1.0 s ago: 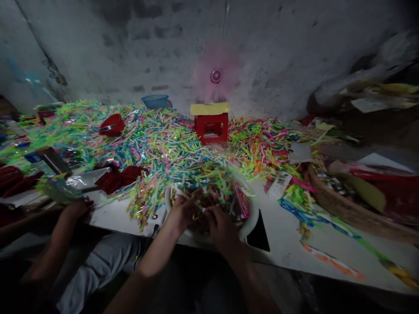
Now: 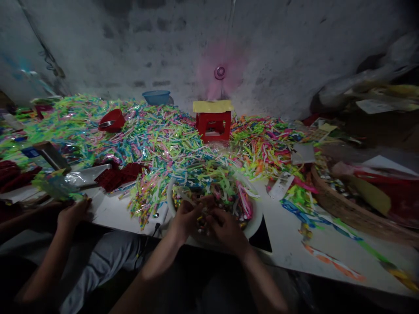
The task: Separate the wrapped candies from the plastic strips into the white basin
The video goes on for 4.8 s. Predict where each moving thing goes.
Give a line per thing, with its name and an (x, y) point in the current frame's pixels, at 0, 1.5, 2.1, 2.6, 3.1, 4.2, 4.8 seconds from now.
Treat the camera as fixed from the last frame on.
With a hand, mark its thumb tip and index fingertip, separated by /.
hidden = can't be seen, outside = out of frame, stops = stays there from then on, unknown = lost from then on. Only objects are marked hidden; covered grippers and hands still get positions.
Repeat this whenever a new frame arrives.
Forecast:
pale yellow-green plastic strip: hidden (163, 164) (205, 204) (185, 186) (193, 199) (193, 201) (164, 184)
right hand: (207, 216)/(205, 220) (207, 220)/(204, 218) (223, 206)/(221, 207) (218, 207)/(214, 203) (213, 208)/(210, 210) (209, 211)/(205, 209) (196, 220)/(196, 210)

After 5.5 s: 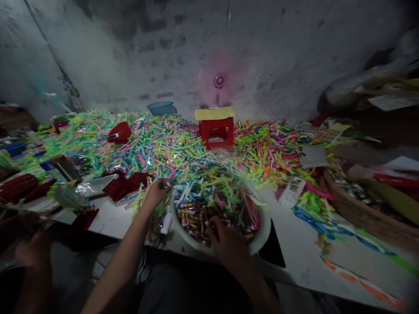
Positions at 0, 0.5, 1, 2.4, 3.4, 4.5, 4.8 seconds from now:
blue and white plastic strip: (172, 184) (191, 203) (207, 207) (201, 208) (178, 193) hidden hidden
light blue plastic strip: hidden hidden hidden hidden hidden (186, 201) (201, 215)
left hand: (175, 186)/(171, 182) (185, 192)/(182, 195) (208, 205)/(205, 204) (207, 206)/(201, 204) (192, 201)/(193, 194) (183, 212)/(182, 205) (198, 218)/(196, 208)
right hand: (210, 230)/(207, 224) (215, 222)/(213, 214) (220, 218)/(215, 216) (216, 221)/(214, 219) (208, 225)/(206, 223) (212, 224)/(210, 220) (222, 219)/(221, 218)

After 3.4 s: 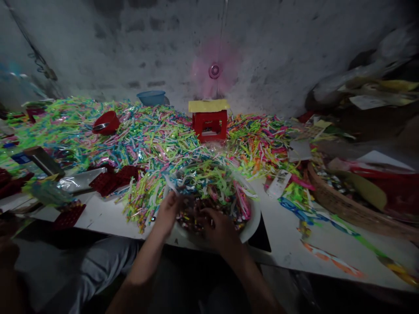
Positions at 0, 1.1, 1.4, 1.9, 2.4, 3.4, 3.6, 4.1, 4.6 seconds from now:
light blue plastic strip: hidden (180, 194) (195, 208) (180, 195) (193, 200) (194, 202) (194, 203) (193, 203) (150, 170)
left hand: (186, 194)/(187, 188) (176, 206)/(176, 199) (192, 211)/(189, 201) (185, 189)/(184, 189) (192, 194)/(190, 186) (197, 198)/(191, 191) (191, 194)/(190, 187) (199, 199)/(194, 190) (156, 176)/(153, 171)
right hand: (202, 218)/(200, 215) (206, 217)/(203, 213) (215, 211)/(214, 211) (220, 208)/(215, 209) (210, 214)/(208, 212) (210, 215)/(210, 216) (209, 216)/(208, 217) (208, 214)/(205, 216) (197, 221)/(199, 226)

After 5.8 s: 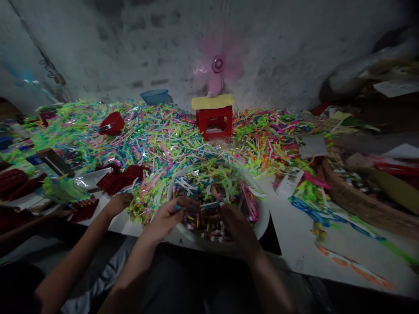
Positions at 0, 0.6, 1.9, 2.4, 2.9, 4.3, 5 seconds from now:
blue and white plastic strip: (200, 207) (208, 204) (195, 203) (196, 205) (191, 203) (145, 186) (187, 206)
left hand: (185, 208)/(189, 208) (199, 198)/(205, 194) (203, 199)/(195, 187) (124, 216)/(120, 211) (203, 206)/(200, 200) (162, 184)/(157, 179) (201, 211)/(201, 206)
right hand: (220, 205)/(215, 214) (212, 211)/(214, 211) (216, 209)/(212, 210) (214, 211)/(211, 212) (210, 215)/(205, 212) (200, 222)/(199, 213) (208, 222)/(204, 220)

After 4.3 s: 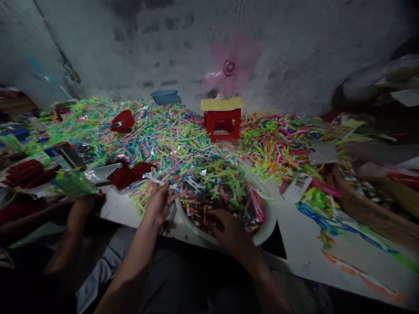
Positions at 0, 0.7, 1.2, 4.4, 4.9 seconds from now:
blue and white plastic strip: (157, 181) (196, 204) (158, 169) hidden hidden
left hand: (173, 180)/(168, 175) (210, 208)/(210, 204) (168, 173)/(163, 163) unknown
right hand: (208, 220)/(206, 212) (216, 220)/(212, 218) (205, 221)/(203, 211) (207, 199)/(200, 196) (223, 220)/(225, 215)

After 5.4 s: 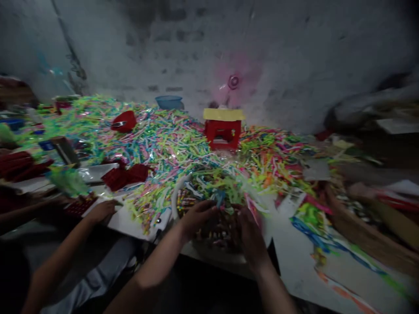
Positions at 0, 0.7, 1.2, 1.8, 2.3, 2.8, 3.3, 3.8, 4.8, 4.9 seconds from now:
pale blue plastic strip: (218, 201) (219, 208) (200, 199) (201, 202) (199, 198) hidden hidden hidden hidden hidden
white translucent plastic strip: hidden hidden hidden hidden hidden hidden hidden (196, 186) (193, 199) (193, 200)
left hand: (220, 208)/(224, 207) (224, 218)/(223, 217) (210, 198)/(205, 193) (210, 198)/(204, 193) (213, 202)/(208, 197) unknown
right hand: (239, 208)/(230, 205) (236, 208)/(228, 206) (222, 217)/(218, 213) (222, 218)/(217, 215) (219, 220)/(214, 218) (210, 228)/(209, 225) (203, 226)/(205, 229) (219, 212)/(216, 209) (216, 218)/(215, 218) (216, 219)/(216, 218)

